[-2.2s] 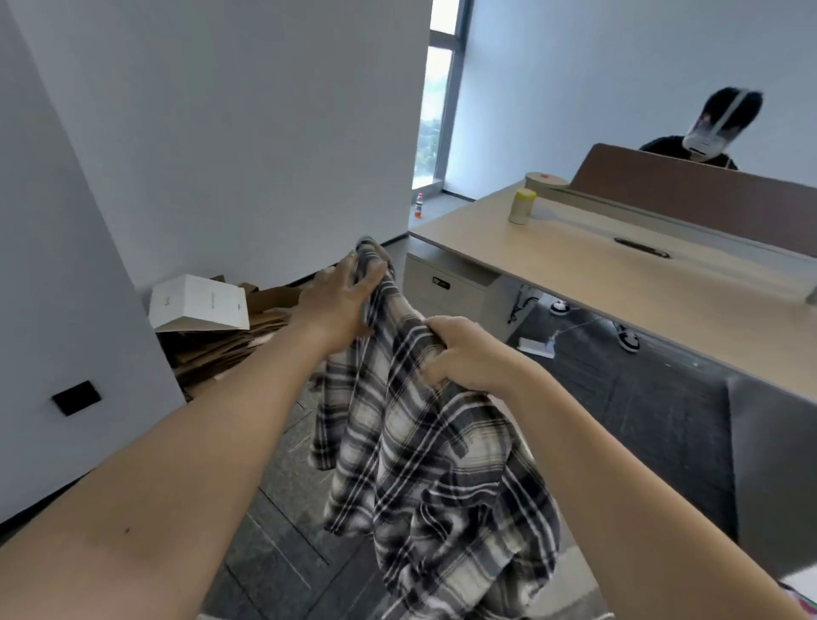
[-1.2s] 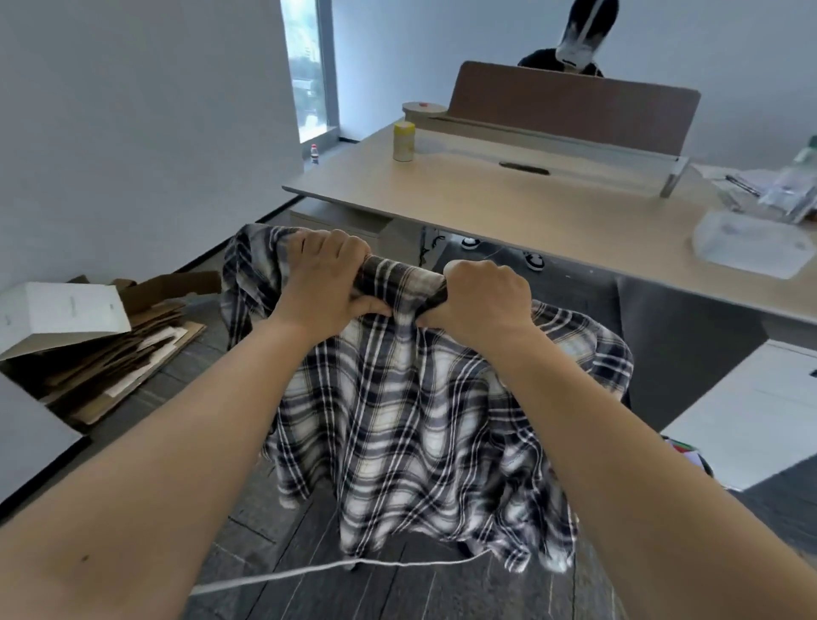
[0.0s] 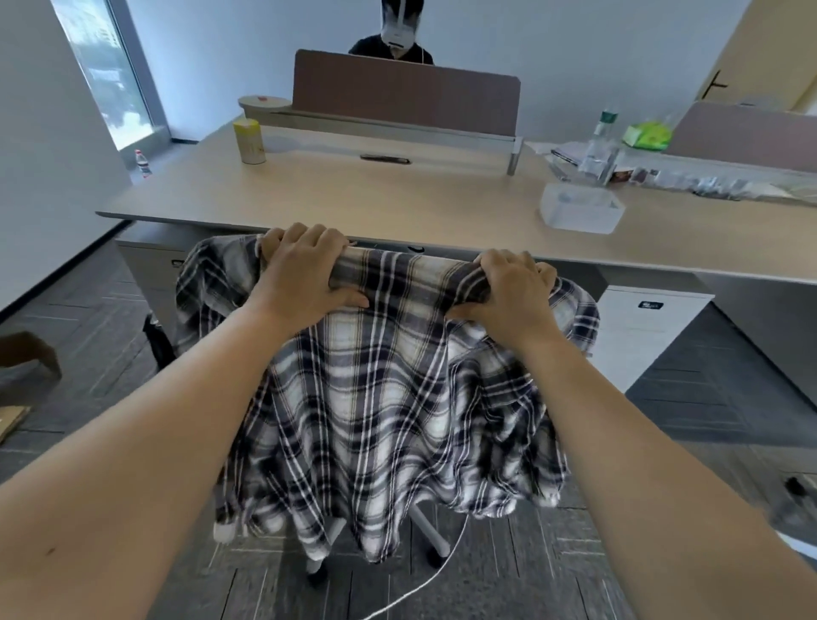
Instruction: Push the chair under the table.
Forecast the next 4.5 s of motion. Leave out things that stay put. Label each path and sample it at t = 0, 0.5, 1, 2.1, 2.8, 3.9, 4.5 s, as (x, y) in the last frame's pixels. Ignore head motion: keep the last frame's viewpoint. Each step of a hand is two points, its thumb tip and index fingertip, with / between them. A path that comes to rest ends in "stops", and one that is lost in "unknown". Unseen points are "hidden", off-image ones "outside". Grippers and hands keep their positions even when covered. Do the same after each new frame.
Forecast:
office chair draped with plaid shirt: (383, 396) (415, 311) (426, 259) (418, 228) (431, 322) stops
left hand: (364, 299)/(336, 250) (391, 231)/(369, 197) (404, 198)/(386, 168) (468, 160)/(466, 144) outside outside outside
right hand: (441, 304)/(472, 269) (453, 236)/(479, 219) (456, 201)/(481, 185) (517, 173)/(522, 172) outside outside outside

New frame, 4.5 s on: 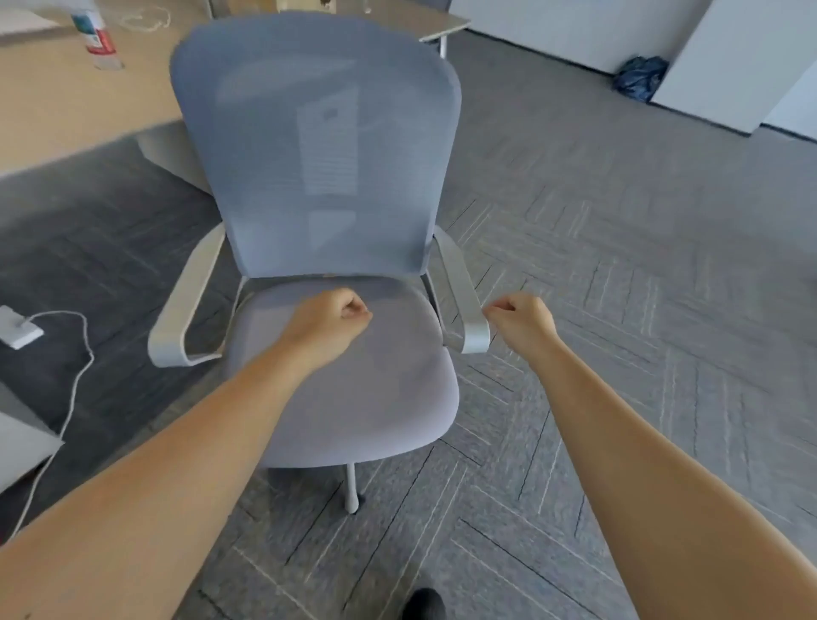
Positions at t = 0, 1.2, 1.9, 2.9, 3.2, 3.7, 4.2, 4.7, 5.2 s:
gray mesh office chair: (332, 268) (392, 290) (500, 276) (523, 256) (521, 252) (508, 261) (434, 276) (346, 267) (280, 236)
left hand: (366, 306)/(364, 308) (437, 326)/(439, 328) (529, 193)/(514, 201) (548, 162)/(532, 167) (552, 159)/(525, 149) (531, 171)/(515, 188) (428, 220)/(382, 221) (288, 210)/(225, 183) (208, 178)/(134, 149)
right hand: (491, 316)/(486, 326) (477, 355)/(481, 357) (593, 187)/(582, 185) (542, 133)/(527, 79) (532, 148)/(511, 90) (517, 165)/(501, 127) (463, 185)/(448, 140) (355, 181)/(367, 137) (274, 153)/(293, 110)

